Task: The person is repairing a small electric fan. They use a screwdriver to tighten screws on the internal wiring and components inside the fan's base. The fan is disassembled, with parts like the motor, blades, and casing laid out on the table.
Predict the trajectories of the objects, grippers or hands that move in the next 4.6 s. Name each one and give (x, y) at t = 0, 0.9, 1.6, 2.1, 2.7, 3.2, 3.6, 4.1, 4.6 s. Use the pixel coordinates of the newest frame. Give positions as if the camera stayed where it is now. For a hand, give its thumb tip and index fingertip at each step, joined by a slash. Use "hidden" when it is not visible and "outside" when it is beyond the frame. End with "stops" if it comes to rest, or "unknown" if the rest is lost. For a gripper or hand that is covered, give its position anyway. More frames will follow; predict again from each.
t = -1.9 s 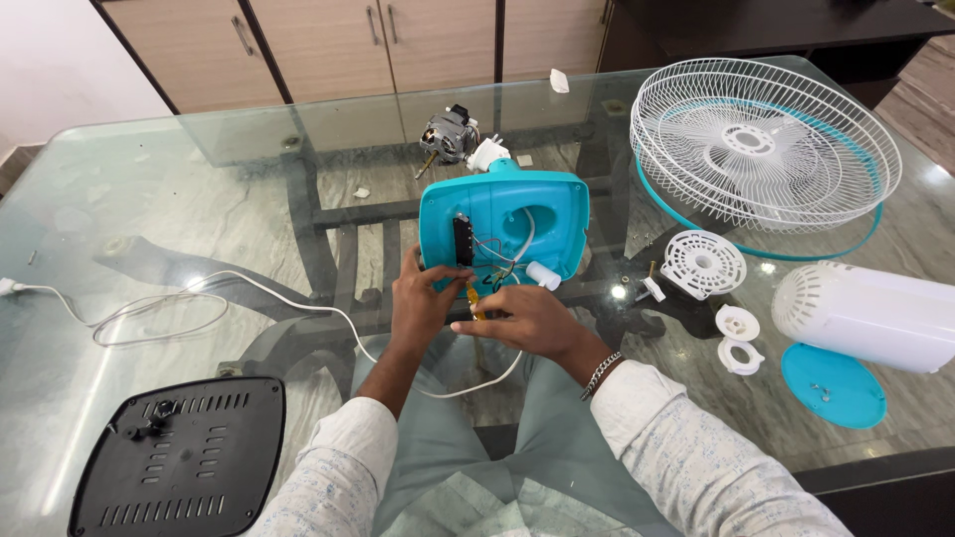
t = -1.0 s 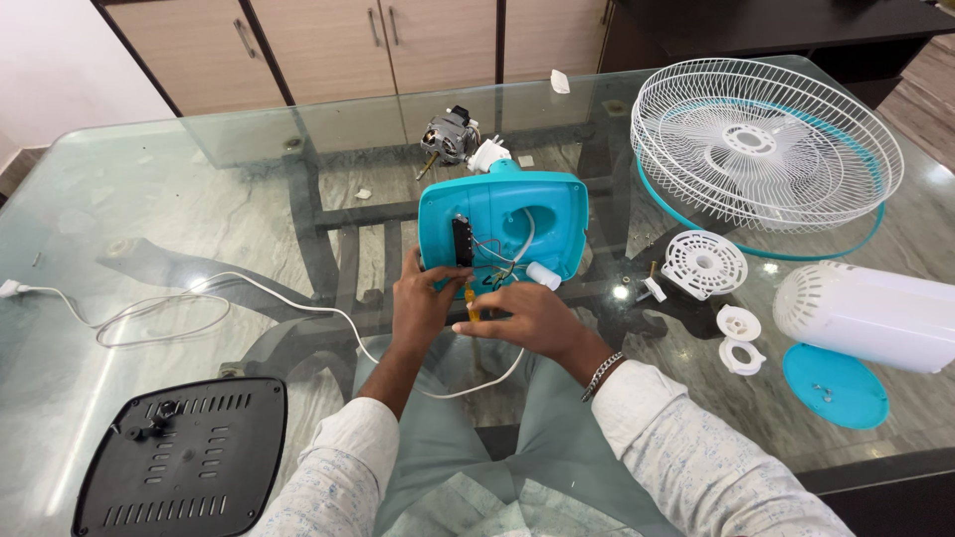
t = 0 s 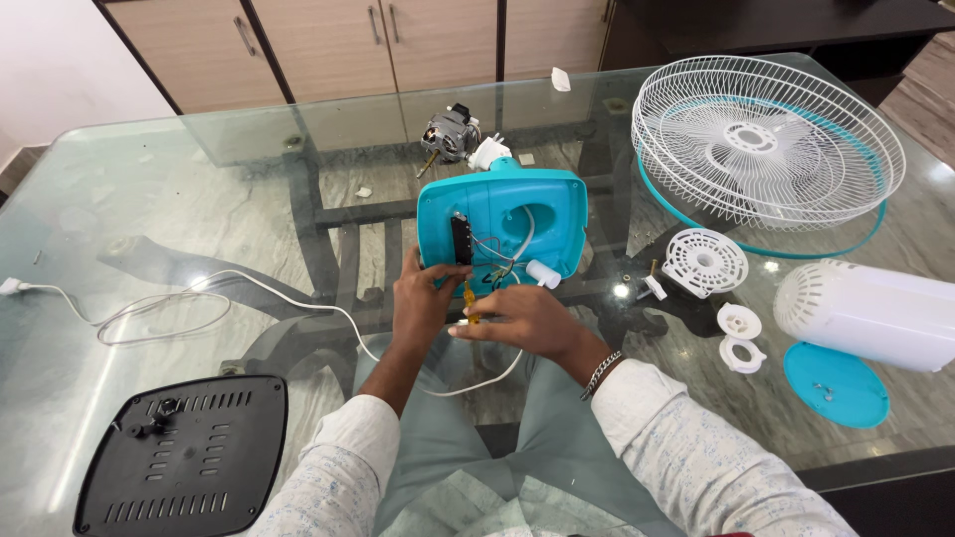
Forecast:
right hand: (478, 333)/(455, 332) (472, 342)/(464, 331) (474, 328)/(455, 324) (475, 327)/(460, 322) (478, 325)/(455, 319) (469, 329)/(465, 323) (481, 333)/(451, 330) (470, 326)/(470, 320) (481, 332)/(454, 334)

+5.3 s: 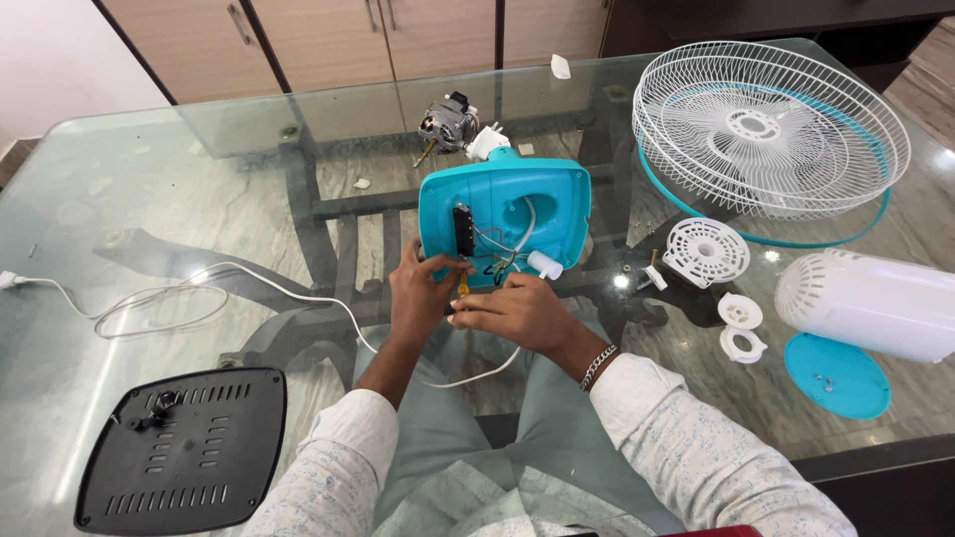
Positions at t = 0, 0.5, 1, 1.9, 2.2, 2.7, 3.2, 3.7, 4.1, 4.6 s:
yellow-handled screwdriver: (463, 288) (466, 293) (467, 284) (465, 283) (470, 293) (467, 288) (462, 283) (484, 254) (501, 233) (488, 243)
left hand: (468, 271)/(461, 264) (471, 270)/(462, 264) (469, 271)/(463, 256) (469, 271)/(460, 262) (470, 273)/(459, 266) (469, 273)/(460, 265) (469, 272)/(461, 263) (472, 276)/(450, 249) (473, 263)/(442, 226) (485, 276)/(455, 226)
right hand: (471, 322)/(455, 320) (473, 329)/(441, 335) (476, 318)/(455, 312) (469, 310)/(461, 306) (475, 315)/(449, 317) (474, 317)/(446, 314) (473, 308)/(448, 300) (481, 300)/(473, 277) (493, 239)/(488, 225) (481, 257)/(476, 235)

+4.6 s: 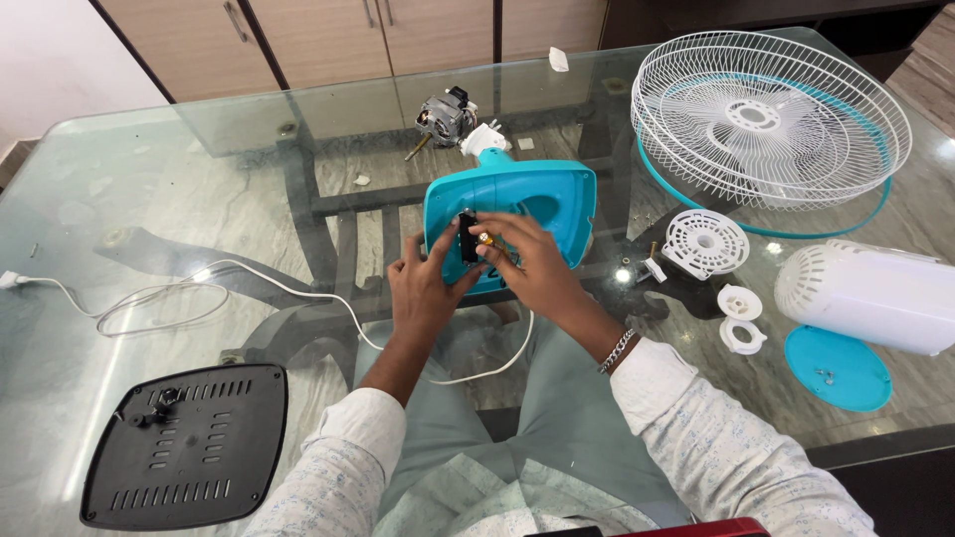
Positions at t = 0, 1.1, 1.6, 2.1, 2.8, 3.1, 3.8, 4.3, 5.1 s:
yellow-handled screwdriver: (485, 237) (471, 234) (467, 229) (466, 230) (466, 230) (467, 231) (463, 245) (468, 248) (472, 247)
left hand: (483, 271)/(452, 220) (477, 269)/(466, 233) stops
right hand: (478, 252)/(473, 230) (483, 265)/(478, 248) (482, 265)/(462, 247) (480, 270)/(458, 256) (482, 269)/(456, 255) (482, 266)/(455, 257) (467, 278)/(461, 277) (473, 281)/(443, 263) (488, 282)/(451, 276)

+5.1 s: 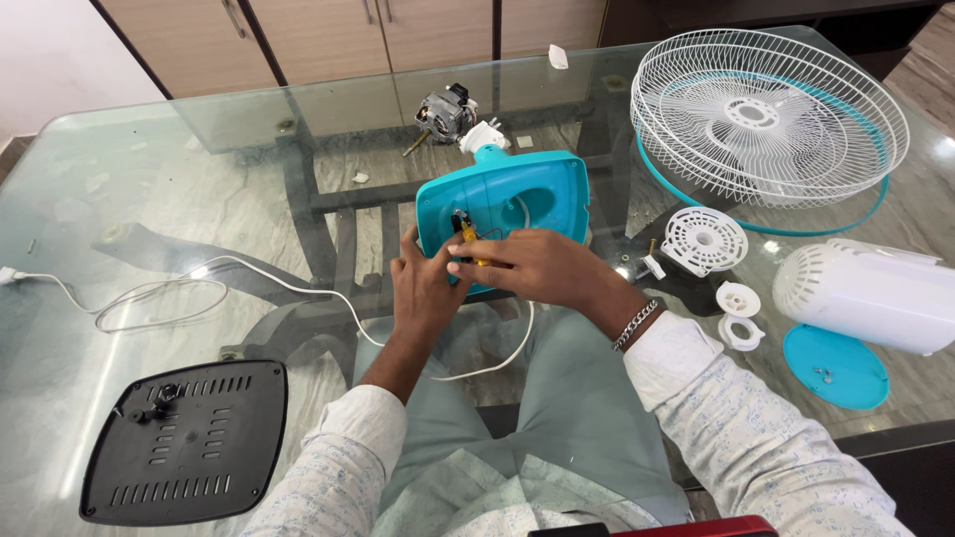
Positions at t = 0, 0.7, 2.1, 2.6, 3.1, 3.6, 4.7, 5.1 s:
yellow-handled screwdriver: (473, 242) (474, 233) (466, 231) (467, 232) (473, 238) (530, 206) (506, 262) (523, 239)
teal fan base housing: (503, 218) (502, 218) (503, 219) (503, 218) (500, 217) (501, 217) (453, 230) (457, 234)
left hand: (473, 269)/(463, 234) (477, 268)/(466, 234) (476, 271)/(463, 236) (476, 270)/(463, 236) (476, 267)/(462, 229) (478, 266)/(467, 232) (438, 299)/(421, 291) (500, 344)/(496, 324)
right hand: (489, 277)/(452, 270) (489, 253)/(459, 242) (475, 259)/(452, 258) (479, 267)/(469, 261) (478, 266)/(480, 249) (521, 208)/(534, 193) (497, 274)/(497, 257) (501, 249)/(503, 235)

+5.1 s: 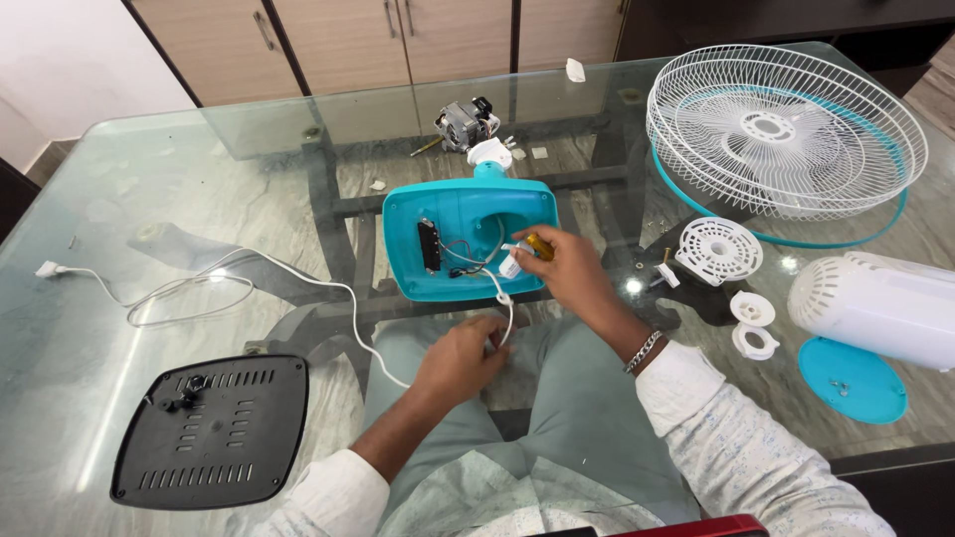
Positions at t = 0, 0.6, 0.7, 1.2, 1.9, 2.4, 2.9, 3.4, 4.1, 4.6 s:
yellow-handled screwdriver: (537, 245) (515, 253) (521, 243) (502, 224) stops
white power cord with plug: (312, 280) (323, 261) (324, 257) (312, 243) stops
white cylindrical capacitor: (512, 264) (494, 272) (500, 260) (495, 241) stops
left hand: (512, 348)/(508, 328) (494, 306)/(494, 301) (486, 304)/(480, 309) (462, 274)/(458, 256) (399, 306)/(391, 299) (255, 432)/(250, 400) (283, 462)/(282, 420) (143, 411)/(145, 383) (154, 397)/(159, 380) (185, 425)/(176, 413)
right hand: (515, 254)/(517, 240) (498, 258)/(504, 246) (505, 245)/(513, 229) (478, 234)/(494, 219) (475, 238)/(504, 226) stops

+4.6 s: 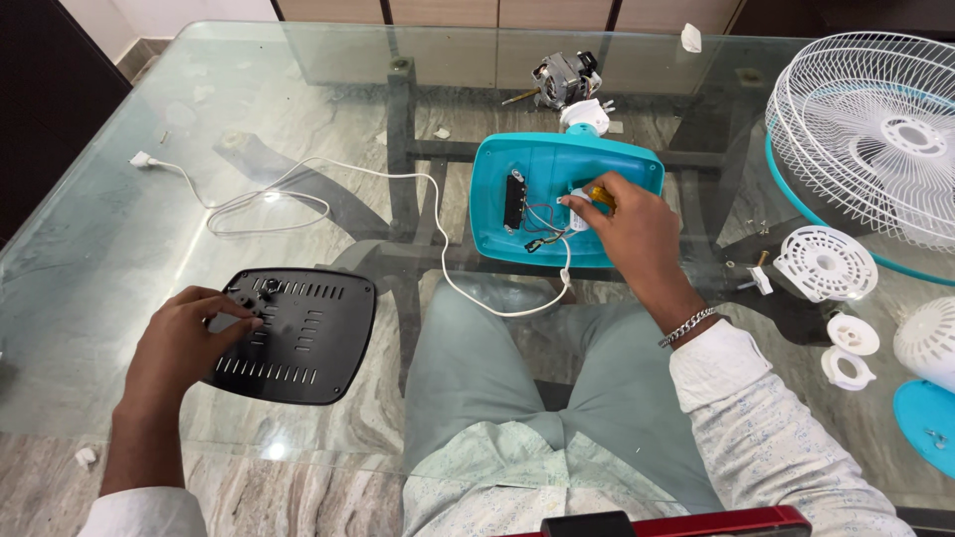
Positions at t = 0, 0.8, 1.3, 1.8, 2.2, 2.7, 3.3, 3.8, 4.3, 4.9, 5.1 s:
yellow-handled screwdriver: (600, 194) (603, 225) (597, 239) stops
white cylindrical capacitor: (579, 212) (585, 247) (582, 255) stops
left hand: (254, 324)/(246, 311) (261, 313)/(254, 294) (266, 313)/(263, 300) (246, 320)/(246, 274) (243, 332)/(238, 302) (246, 329)/(228, 306) (235, 313)/(239, 292) (213, 301)/(223, 282) (222, 295)/(221, 289) (239, 295)/(240, 289) (243, 296)/(246, 290)
right hand: (562, 204)/(590, 195) (578, 248)/(599, 225) (588, 266)/(596, 235) stops

